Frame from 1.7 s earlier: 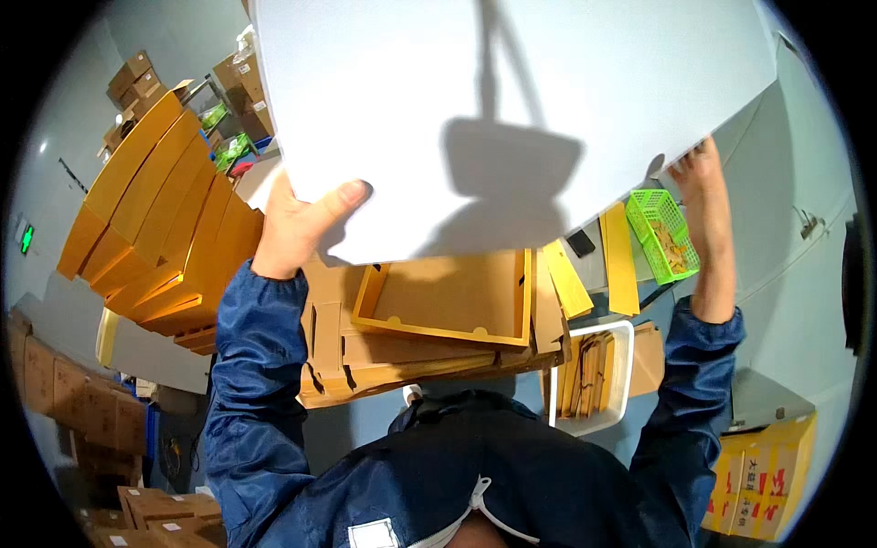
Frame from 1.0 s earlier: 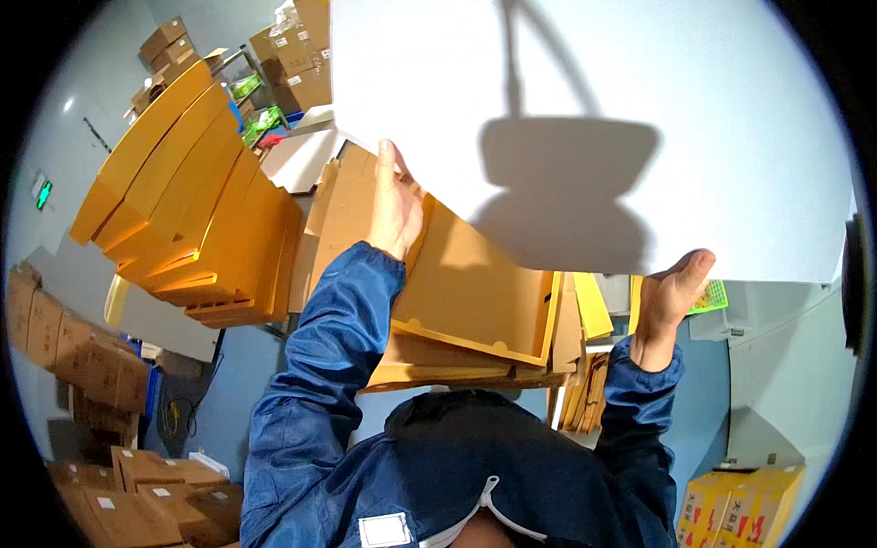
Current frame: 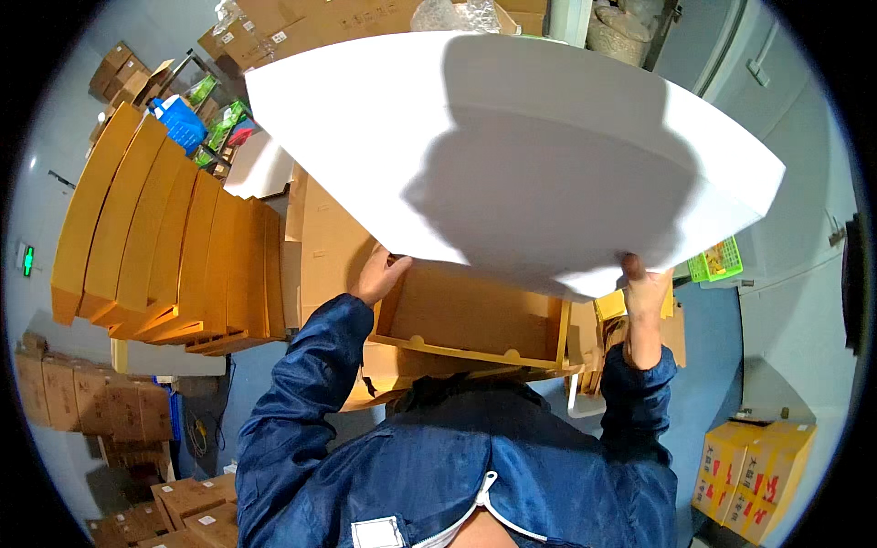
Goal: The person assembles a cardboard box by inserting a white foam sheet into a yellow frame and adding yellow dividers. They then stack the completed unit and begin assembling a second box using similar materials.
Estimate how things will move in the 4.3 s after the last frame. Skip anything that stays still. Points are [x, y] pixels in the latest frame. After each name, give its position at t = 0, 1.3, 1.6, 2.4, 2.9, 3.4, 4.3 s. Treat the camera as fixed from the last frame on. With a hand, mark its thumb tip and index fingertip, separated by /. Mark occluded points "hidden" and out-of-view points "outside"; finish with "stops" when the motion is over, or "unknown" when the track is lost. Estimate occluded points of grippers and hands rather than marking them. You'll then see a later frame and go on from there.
white foam sheet: [528, 164] [493, 245] [488, 254] [483, 277] [481, 274] [480, 278] [416, 242]
yellow cardboard tray frame: [470, 312] [470, 312] [470, 312] [470, 312] [470, 312] [480, 278] [416, 244]
left hand: [408, 259]/[404, 245] [430, 160]/[429, 143] [426, 160]/[426, 154] [434, 187]/[427, 191] [459, 244]/[454, 213] [460, 247]/[454, 218] [351, 284]/[347, 281]
right hand: [621, 250]/[635, 228] [562, 236]/[571, 227] [558, 179]/[569, 156] [547, 198]/[563, 199] [515, 254]/[534, 223] [506, 257]/[521, 230] [638, 315]/[653, 309]

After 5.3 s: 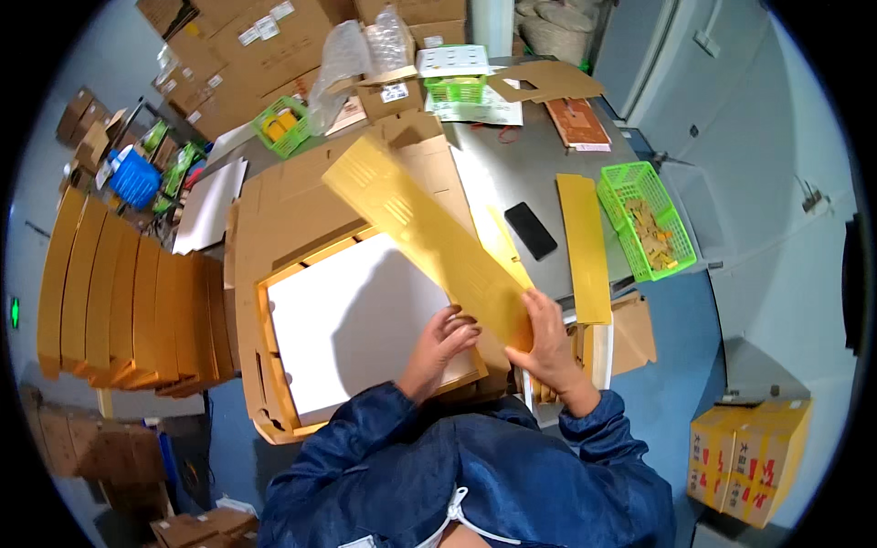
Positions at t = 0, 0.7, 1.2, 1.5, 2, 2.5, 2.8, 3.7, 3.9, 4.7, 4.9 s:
long yellow divider strip with two slots: [436, 244] [424, 304] [440, 308] [485, 288] [492, 283] [495, 261] [486, 283] [436, 342] [426, 324] [409, 343] [396, 334]
left hand: [463, 326]/[463, 310] [461, 362]/[462, 348] [415, 285]/[420, 268] [469, 277]/[477, 261] [474, 266]/[480, 260] [478, 263]/[488, 254] [430, 295]/[448, 280] [411, 344]/[413, 309] [355, 308]/[366, 288] [427, 354]/[439, 328] [403, 328]/[418, 317]
right hand: [513, 347]/[528, 295] [468, 351]/[462, 333] [495, 314]/[487, 316] [485, 295]/[480, 273] [573, 253]/[577, 247] [546, 221]/[562, 180] [457, 304]/[466, 234] [433, 368]/[434, 338] [447, 379]/[450, 295] [435, 380]/[438, 339] [446, 380]/[448, 337]

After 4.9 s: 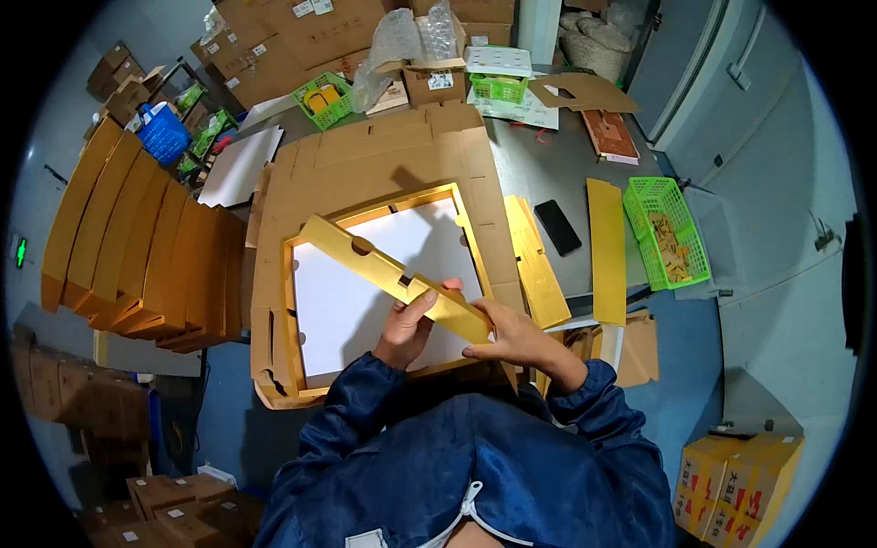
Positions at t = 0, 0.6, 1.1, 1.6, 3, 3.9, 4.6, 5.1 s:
long yellow divider strip with two slots: [428, 296] [391, 284] [385, 275] [374, 288] [385, 273] [380, 289] [375, 279] [382, 302]
left hand: [434, 291]/[450, 283] [365, 268]/[383, 261] [364, 293]/[420, 279] [463, 336]/[472, 316] [304, 326]/[286, 313] [313, 336]/[307, 332] [431, 270]/[422, 251] [456, 278]/[449, 277]
right hand: [469, 349]/[475, 308] [483, 360]/[482, 321] [492, 319]/[493, 298] [482, 320]/[480, 307] [331, 307]/[331, 305] [317, 320]/[323, 315] [487, 282]/[505, 257] [484, 292]/[491, 285]

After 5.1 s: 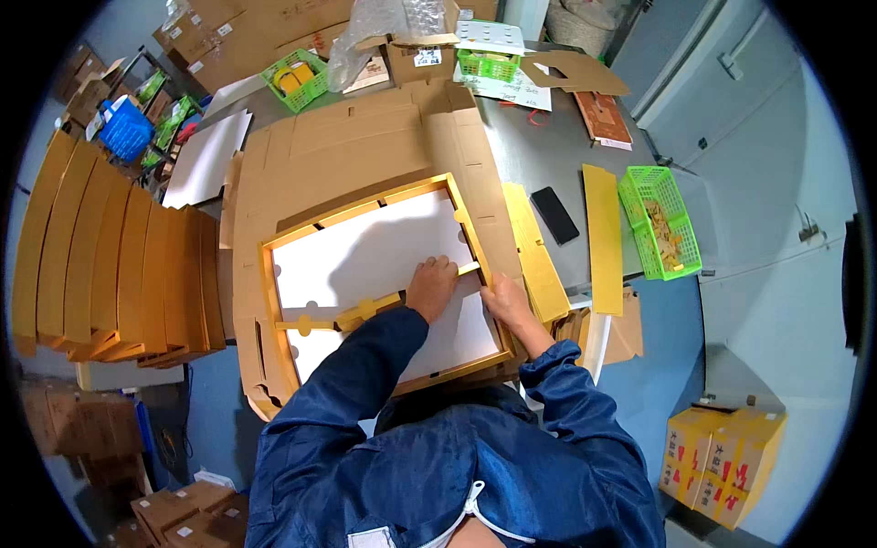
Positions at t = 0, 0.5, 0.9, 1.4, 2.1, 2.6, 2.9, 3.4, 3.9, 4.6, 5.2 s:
white foam sheet: [381, 288] [377, 288] [377, 286] [383, 261] [369, 272] [377, 288] stops
yellow cardboard tray frame: [384, 293] [380, 293] [380, 292] [382, 262] [365, 274] [374, 291] stops
long yellow divider strip with two slots: [380, 304] [378, 300] [375, 295] [373, 256] [352, 263] [364, 289] stops
short yellow divider strip: [533, 253] [533, 253] [533, 253] [533, 253] [525, 246] [556, 237] [571, 228] [514, 308] [502, 331] [438, 311] [423, 311]
left hand: [458, 275]/[450, 273] [465, 270]/[457, 267] [464, 269]/[460, 266] [360, 277]/[359, 258] [357, 392]/[357, 360] [452, 371]/[440, 342] [454, 302]/[453, 286] [471, 311]/[482, 305] [467, 326]/[478, 314] [385, 289]/[406, 279] [351, 300]/[372, 281]
right hand: [485, 287]/[492, 279] [486, 287]/[493, 280] [487, 290]/[493, 283] [544, 210]/[549, 197] [529, 301]/[550, 273] [574, 296]/[598, 262] [593, 303]/[613, 266] [494, 339]/[519, 281] [487, 343]/[492, 325] [498, 369]/[500, 313] [516, 330]/[518, 324]

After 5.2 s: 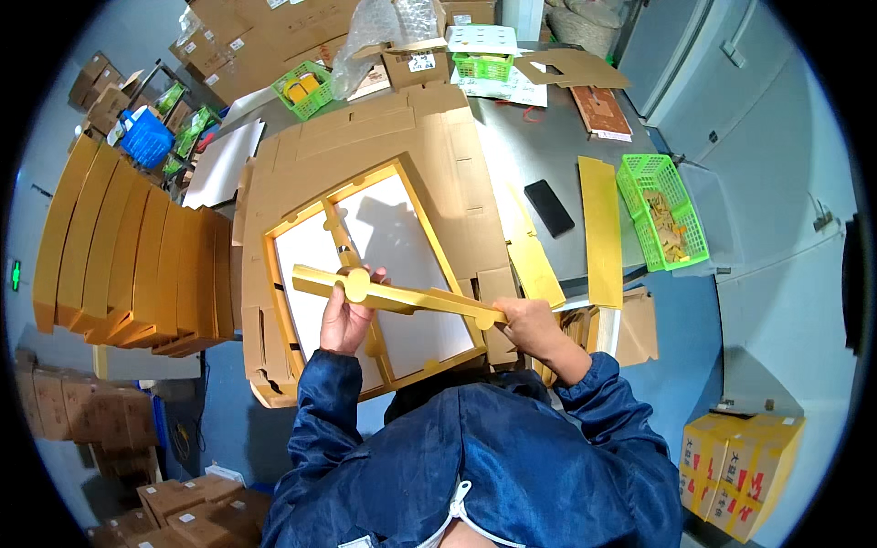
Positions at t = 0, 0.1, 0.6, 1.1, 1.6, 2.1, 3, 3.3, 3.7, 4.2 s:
white foam sheet: [375, 274] [375, 274] [375, 274] [375, 274] [375, 274] [375, 274] [387, 304] [388, 304] [390, 304] [381, 296]
long yellow divider strip with two slots: [352, 270] [352, 270] [352, 270] [352, 270] [352, 270] [352, 270] [335, 285] [322, 283] [298, 279] [252, 253]
short yellow divider strip: [404, 297] [409, 293] [379, 394] [383, 324] [376, 322] [351, 272] [351, 258] [351, 258] [347, 253] [337, 253]
left hand: [333, 283]/[353, 266] [327, 284]/[340, 269] [423, 355]/[432, 358] [350, 331]/[344, 309] [343, 358]/[338, 362] [308, 313]/[297, 298] [306, 308]/[292, 300] [307, 308]/[291, 297] [306, 308]/[296, 306] [344, 266]/[343, 256]
right hand: [499, 318]/[501, 312] [505, 310]/[509, 308] [451, 338]/[450, 335] [476, 296]/[471, 292] [394, 324]/[363, 289] [322, 297]/[325, 291] [314, 276]/[321, 276] [316, 276]/[322, 275] [310, 277]/[311, 273] [368, 261]/[375, 241]

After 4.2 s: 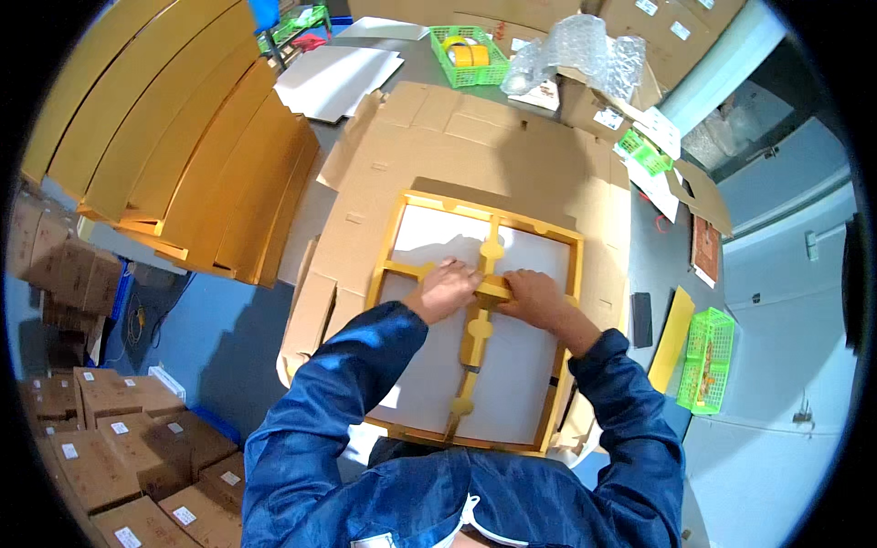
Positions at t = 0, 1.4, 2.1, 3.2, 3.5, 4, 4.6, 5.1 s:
white foam sheet: [466, 322] [466, 322] [461, 314] [483, 305] stops
yellow cardboard tray frame: [474, 321] [474, 321] [464, 314] [482, 302] stops
long yellow divider strip with two slots: [480, 325] [480, 325] [495, 308] [480, 298] [488, 310] stops
short yellow divider strip: [482, 285] [486, 284] [495, 287] [493, 269] [516, 278] stops
short yellow divider strip: [625, 335] [625, 335] [625, 335] [625, 335] [605, 347] [632, 335] [627, 410] [615, 419]
left hand: [471, 295]/[474, 283] [505, 299]/[494, 280] [544, 305]/[542, 298] [543, 290]/[550, 272] [548, 346]/[553, 335] [590, 357]/[591, 345] [598, 386]/[605, 383] [605, 410]/[615, 392]
right hand: [500, 304]/[513, 285] [525, 288]/[531, 269] [543, 346]/[553, 336] [595, 332]/[608, 322] [580, 378]/[608, 364] [610, 409]/[643, 386] [588, 415]/[632, 385] [591, 440]/[604, 404]

